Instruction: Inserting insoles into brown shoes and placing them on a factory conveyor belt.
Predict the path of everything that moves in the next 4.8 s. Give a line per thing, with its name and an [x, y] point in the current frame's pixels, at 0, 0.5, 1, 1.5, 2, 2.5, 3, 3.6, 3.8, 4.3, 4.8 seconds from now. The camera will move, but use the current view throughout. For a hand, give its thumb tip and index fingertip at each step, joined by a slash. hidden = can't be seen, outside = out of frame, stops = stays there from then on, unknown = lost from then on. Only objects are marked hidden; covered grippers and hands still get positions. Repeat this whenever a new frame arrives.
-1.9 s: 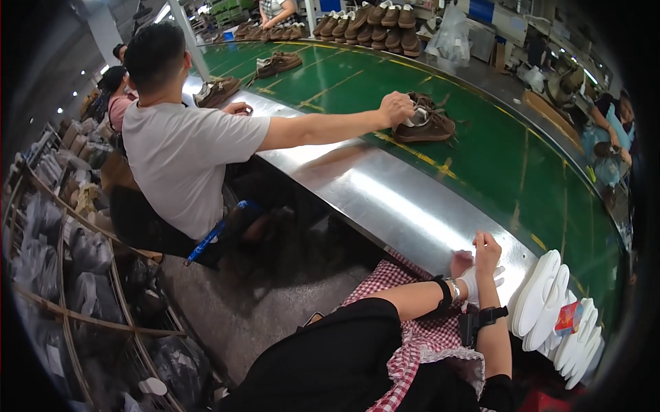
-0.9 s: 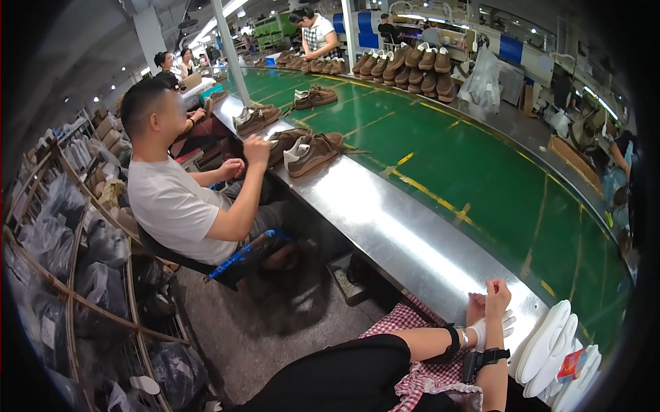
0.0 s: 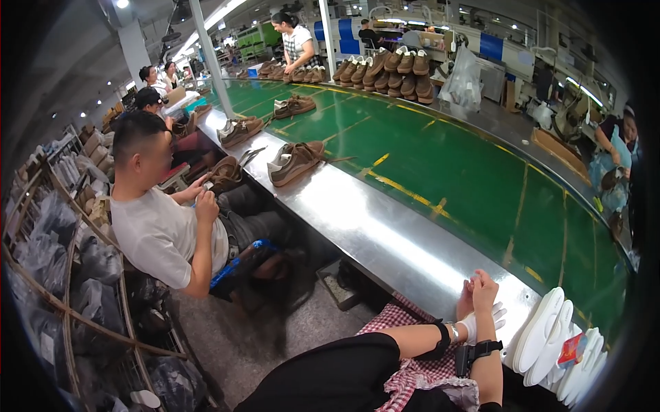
left hand: [471, 285]/[478, 286] [485, 288]/[492, 294] [488, 346]/[501, 326] [482, 343]/[497, 323] [483, 342]/[498, 323] [482, 344]/[497, 325] [484, 343]/[498, 325] [485, 343]/[499, 325] [483, 343]/[497, 324] [484, 340]/[500, 327] [491, 314]/[494, 318]
right hand: [477, 279]/[475, 272] [478, 277]/[478, 271] [475, 282]/[474, 279] [467, 274]/[468, 281] [469, 274]/[469, 280] [467, 279]/[469, 276] [471, 277]/[470, 271] [466, 277]/[467, 279] [472, 274]/[471, 280] [486, 280]/[489, 270] [492, 283]/[488, 292]

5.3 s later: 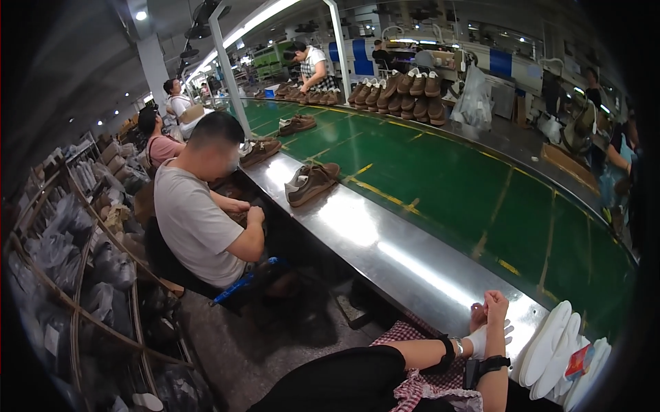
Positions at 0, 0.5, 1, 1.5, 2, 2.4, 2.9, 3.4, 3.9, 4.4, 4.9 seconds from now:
left hand: [501, 330]/[510, 324] [497, 358]/[510, 348] [500, 355]/[514, 344] [502, 356]/[509, 348] [502, 291]/[505, 303] [503, 296]/[506, 312] [503, 311]/[500, 324] [504, 311]/[501, 326] [507, 312]/[504, 325] [501, 314]/[501, 327] [529, 288]/[516, 293]
right hand: [491, 298]/[490, 299] [489, 300]/[486, 310] [485, 296]/[484, 301] [482, 295]/[483, 301] [517, 321]/[525, 313] [506, 315]/[515, 309] [506, 321]/[510, 317] [508, 319]/[507, 320] [518, 317]/[513, 318] [513, 322]/[509, 322] [508, 308]/[506, 309]

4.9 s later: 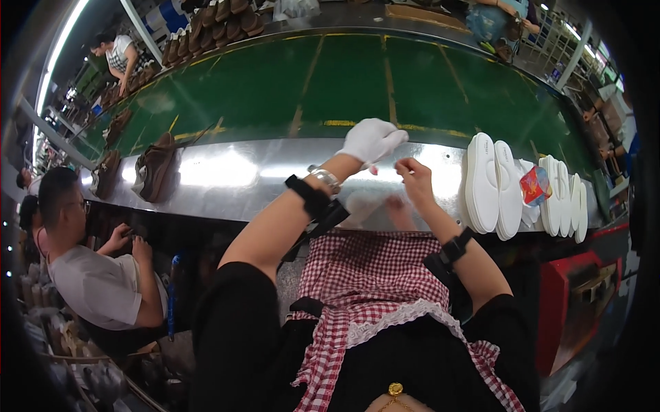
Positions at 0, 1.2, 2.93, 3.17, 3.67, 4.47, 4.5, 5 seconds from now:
left hand: [407, 137]/[395, 148] [438, 174]/[433, 177] [396, 180]/[394, 167] stops
right hand: [399, 166]/[398, 167] [359, 179]/[366, 181] [495, 267]/[502, 277] [492, 273]/[497, 277] [482, 270]/[492, 274] [488, 273]/[492, 284] [489, 273]/[494, 284] [492, 243]/[478, 238]

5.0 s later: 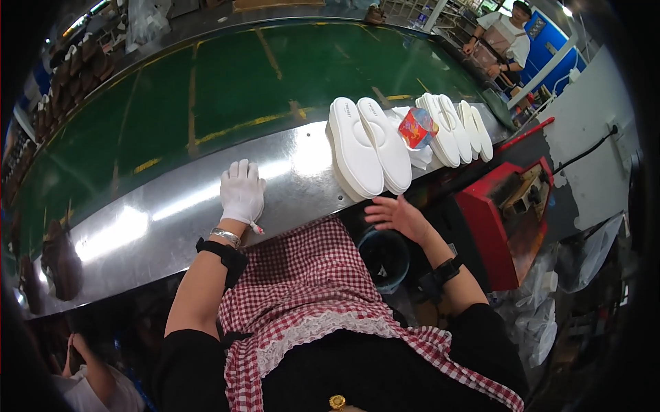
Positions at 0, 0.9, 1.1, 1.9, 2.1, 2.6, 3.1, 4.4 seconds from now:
left hand: [261, 181]/[254, 168] [303, 195]/[297, 189] [305, 196]/[301, 191] [307, 198]/[309, 180] [308, 200]/[306, 170] [312, 202]/[306, 185] [312, 200]/[309, 182] [268, 186]/[280, 184]
right hand: [391, 203]/[375, 202] [221, 203]/[227, 201] [223, 206]/[233, 204] [223, 202]/[234, 202] [223, 201]/[234, 201] [226, 200]/[236, 201] [228, 193]/[231, 194] [288, 182]/[289, 176]

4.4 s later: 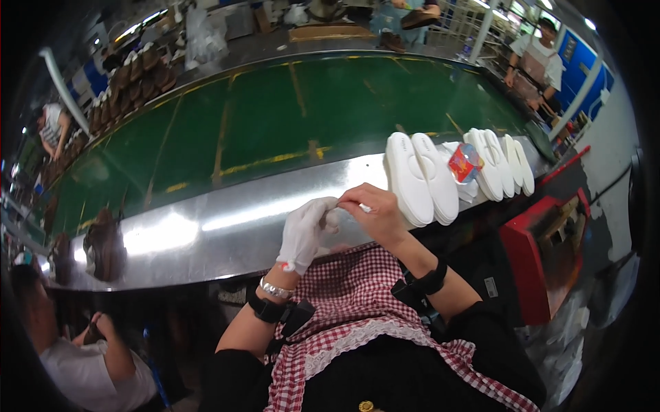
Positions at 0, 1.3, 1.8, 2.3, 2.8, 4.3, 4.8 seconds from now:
white insole: [410, 178] [400, 163] [361, 148] [393, 155] [529, 193] [510, 147] [213, 127]
white insole: [436, 178] [446, 177] [409, 159] [434, 178] [550, 225] [533, 163] [249, 134]
brown lace-up shoe: hidden hidden hidden hidden [416, 88] [416, 88] [374, 94]
left hand: [326, 206]/[336, 205] [402, 166]/[387, 155] [374, 173]/[362, 155] [412, 200]/[387, 157] [491, 217]/[481, 176] [457, 185]/[450, 177] [239, 167]/[235, 158]
right hand: [344, 203]/[345, 198] [454, 176]/[457, 172] [423, 184]/[422, 177] [443, 205]/[443, 197] [523, 254]/[516, 246] [516, 179]/[508, 175] [358, 94]/[364, 94]

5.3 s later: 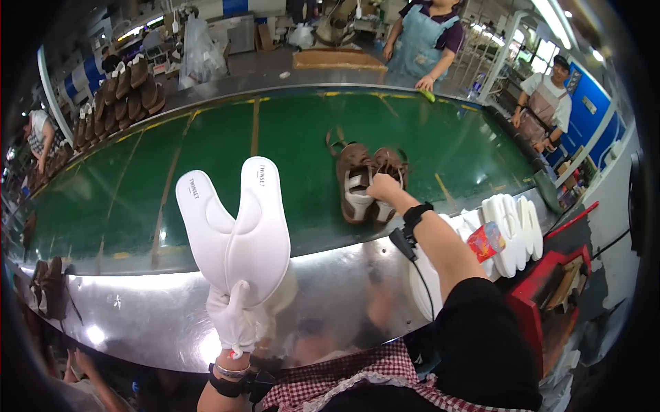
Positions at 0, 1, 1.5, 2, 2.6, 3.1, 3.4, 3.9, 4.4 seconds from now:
white insole: [209, 232] [250, 229] [245, 227] [318, 220] [361, 246] [310, 239] [309, 240] [312, 237] [323, 237]
white insole: [259, 229] [312, 238] [300, 240] [357, 264] [416, 318] [369, 324] [368, 327] [359, 325] [379, 315]
brown lace-up shoe: [355, 182] [327, 308] [327, 308] [327, 308] [327, 308] [323, 306] [322, 307] [321, 307] [335, 296]
brown lace-up shoe: [390, 180] [354, 322] stops
left hand: [239, 286]/[232, 269] [276, 301]/[268, 281] [270, 291]/[260, 268] [291, 291]/[283, 248] [340, 296]/[343, 264] [330, 269]/[328, 262] [328, 273]/[327, 265] [328, 274]/[326, 265] [331, 276]/[330, 268]
right hand: [367, 192]/[372, 189] [479, 231]/[479, 207] [487, 224]/[480, 209] [445, 251]/[452, 218] [425, 336]/[432, 305] [365, 340]/[374, 319] [393, 358]/[404, 333] [361, 313]/[370, 309] [353, 292]/[357, 290]

